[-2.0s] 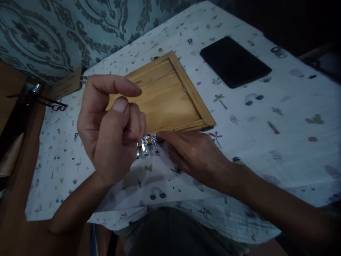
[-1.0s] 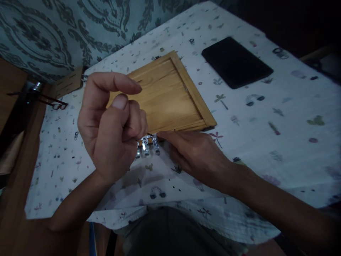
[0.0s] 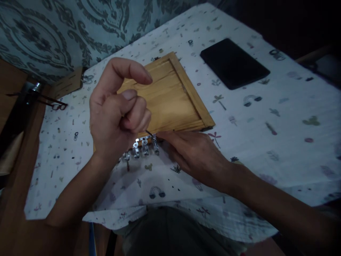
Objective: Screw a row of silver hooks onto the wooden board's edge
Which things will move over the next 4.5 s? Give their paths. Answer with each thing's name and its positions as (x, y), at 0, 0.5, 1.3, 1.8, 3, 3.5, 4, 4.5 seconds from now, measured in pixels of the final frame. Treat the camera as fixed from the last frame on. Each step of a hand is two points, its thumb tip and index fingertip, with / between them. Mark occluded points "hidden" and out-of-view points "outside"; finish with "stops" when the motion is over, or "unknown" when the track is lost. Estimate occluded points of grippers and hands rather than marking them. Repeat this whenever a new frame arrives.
yellow and black screwdriver: (148, 132) (147, 129) (147, 125) (150, 138) (153, 139) (156, 140) (147, 135) hidden
left hand: (143, 92)/(150, 89) (158, 96)/(173, 92) (165, 90)/(184, 86) unknown

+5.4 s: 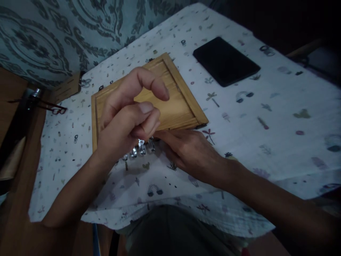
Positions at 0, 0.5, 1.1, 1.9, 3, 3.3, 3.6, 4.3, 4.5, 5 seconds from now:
yellow and black screwdriver: hidden (115, 125) (127, 127) hidden (127, 129) (122, 128) (117, 127) (105, 125) (112, 128) (119, 130)
left hand: (151, 102)/(161, 99) (107, 91)/(109, 88) (114, 91)/(117, 92) (129, 97)/(143, 101) (128, 100)/(129, 96) (136, 95)/(140, 90) (141, 101)/(141, 91) (99, 97)/(67, 102) (111, 101)/(108, 95) (111, 100)/(117, 100)

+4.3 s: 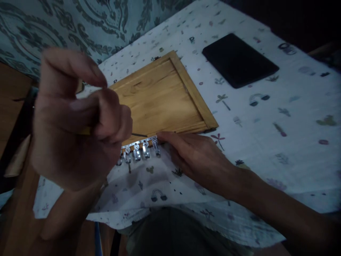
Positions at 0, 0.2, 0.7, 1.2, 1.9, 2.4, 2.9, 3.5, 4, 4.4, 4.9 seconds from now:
yellow and black screwdriver: (109, 132) (117, 137) (124, 138) (125, 140) (132, 140) hidden hidden (144, 142) (149, 143) (150, 140) (152, 134)
left hand: (103, 101)/(68, 109) (116, 106)/(114, 102) (116, 104)/(123, 106) (116, 106)/(122, 109) (128, 101)/(138, 109) (150, 104)/(168, 109) (153, 105)/(167, 106) (142, 105)/(157, 106) (144, 114)/(154, 112) (160, 114)/(179, 114) unknown
right hand: (174, 148)/(157, 136) (174, 148)/(157, 136) (175, 150)/(158, 139) (174, 150)/(159, 140) (173, 149)/(159, 142) (174, 148)/(160, 141) (174, 149)/(159, 141) (172, 148)/(159, 141) (171, 149)/(160, 142) (172, 149)/(159, 141) (173, 148)/(162, 144)

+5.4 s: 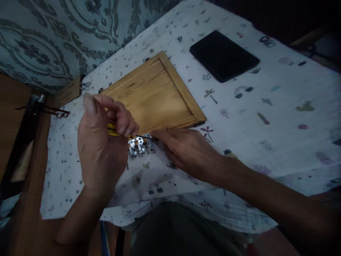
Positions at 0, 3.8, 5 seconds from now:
yellow and black screwdriver: (121, 132) (124, 121) (125, 126)
left hand: (84, 79)/(118, 111) (123, 106)/(128, 94) (139, 119)/(137, 117)
right hand: (167, 146)/(152, 136) (153, 107)/(148, 108) (154, 115)/(146, 117)

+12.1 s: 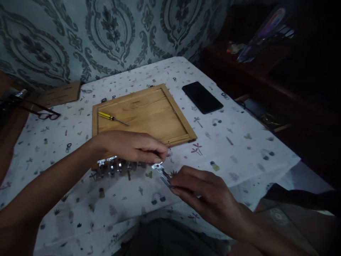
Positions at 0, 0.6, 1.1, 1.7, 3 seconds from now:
silver metal hook: (162, 173) (166, 149) (162, 147) stops
left hand: (163, 164)/(156, 167) (151, 142)/(158, 143) (149, 141)/(158, 145) (151, 145)/(159, 151) (152, 150)/(158, 147)
right hand: (175, 190)/(167, 187) (167, 156)/(169, 161) (164, 155)/(164, 159) (164, 154)/(166, 161) (165, 153)/(168, 161)

